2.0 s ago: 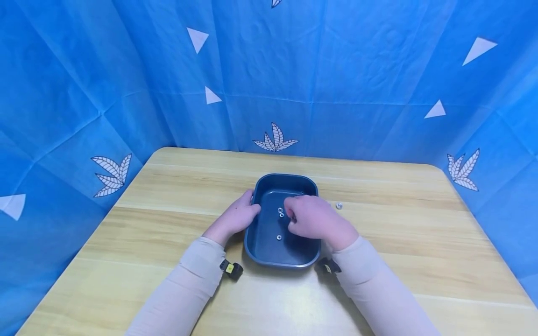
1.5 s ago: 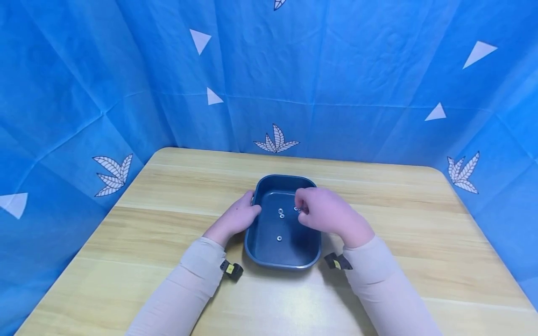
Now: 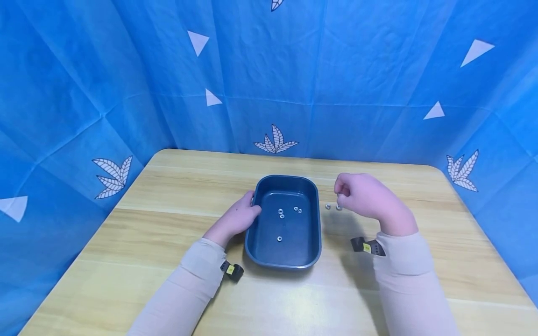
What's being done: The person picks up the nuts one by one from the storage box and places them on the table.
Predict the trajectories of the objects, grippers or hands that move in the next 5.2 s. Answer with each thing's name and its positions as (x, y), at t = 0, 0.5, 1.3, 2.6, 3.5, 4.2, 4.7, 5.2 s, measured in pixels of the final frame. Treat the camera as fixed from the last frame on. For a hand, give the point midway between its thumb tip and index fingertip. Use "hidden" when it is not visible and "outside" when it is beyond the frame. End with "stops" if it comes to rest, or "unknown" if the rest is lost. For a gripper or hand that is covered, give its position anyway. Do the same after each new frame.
small silver hex nut: (338, 196) (348, 195) (349, 203) (348, 208) stops
right hand: (339, 196) (349, 195) (349, 205) (346, 208) (348, 200) (346, 193) (331, 196) (314, 199)

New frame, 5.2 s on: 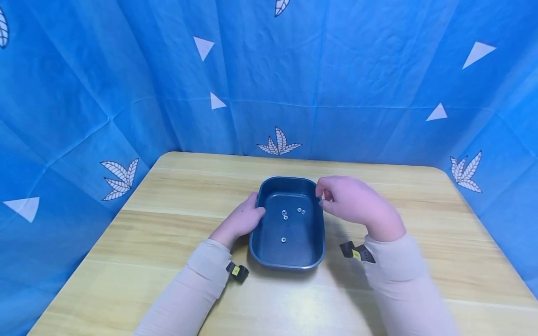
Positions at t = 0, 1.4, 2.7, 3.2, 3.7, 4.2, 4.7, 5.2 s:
right hand: (318, 200) (276, 208) (278, 213) (278, 215) (279, 215) (279, 214) (274, 209) (273, 203)

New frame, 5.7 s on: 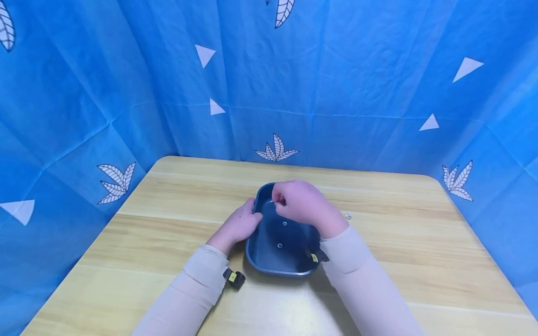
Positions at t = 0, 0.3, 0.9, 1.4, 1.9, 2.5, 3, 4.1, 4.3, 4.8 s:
small silver hex nut: (274, 203) (280, 202) (301, 204) (314, 203) (334, 200) (349, 200) (356, 207) (355, 216) stops
right hand: (274, 204) (280, 205) (300, 206) (313, 204) (334, 200) (349, 201) (354, 208) (355, 219) (355, 218) (349, 214)

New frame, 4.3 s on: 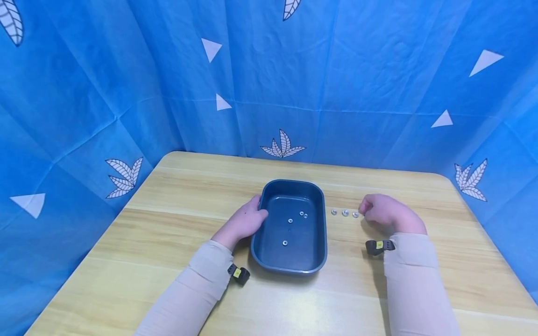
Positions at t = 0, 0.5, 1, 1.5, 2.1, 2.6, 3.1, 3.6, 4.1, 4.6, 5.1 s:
right hand: (362, 217) (356, 213) (358, 208) (344, 208) (322, 212) (301, 218) (285, 218) (281, 227) (281, 237) (282, 239) (286, 238)

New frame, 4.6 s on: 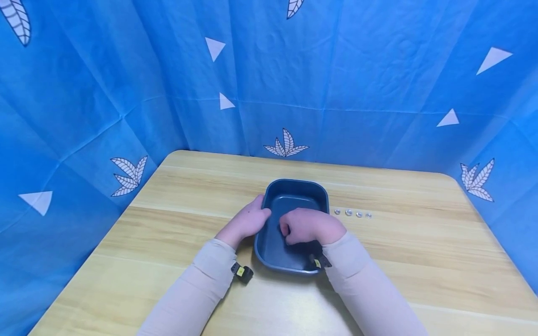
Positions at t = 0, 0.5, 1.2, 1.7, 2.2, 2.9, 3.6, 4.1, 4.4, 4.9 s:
small silver hex nut: (288, 241) (288, 240) hidden hidden hidden (318, 204) (346, 202) (343, 212) (339, 217) (337, 223)
right hand: (285, 239) (289, 238) (291, 238) (291, 238) (285, 230) (320, 206) (346, 205) (345, 215) (341, 219) (338, 223)

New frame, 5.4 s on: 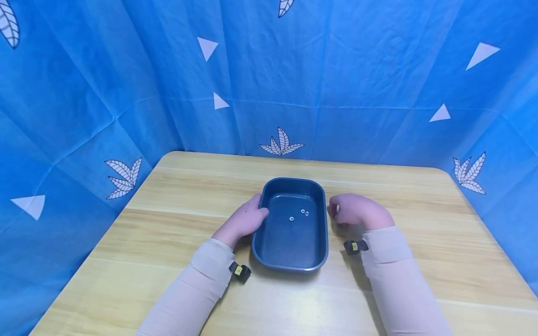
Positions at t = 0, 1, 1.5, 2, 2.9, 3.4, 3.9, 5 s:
right hand: (335, 218) (335, 207) (331, 202) (313, 202) (284, 208) (286, 214) (289, 217) (291, 219)

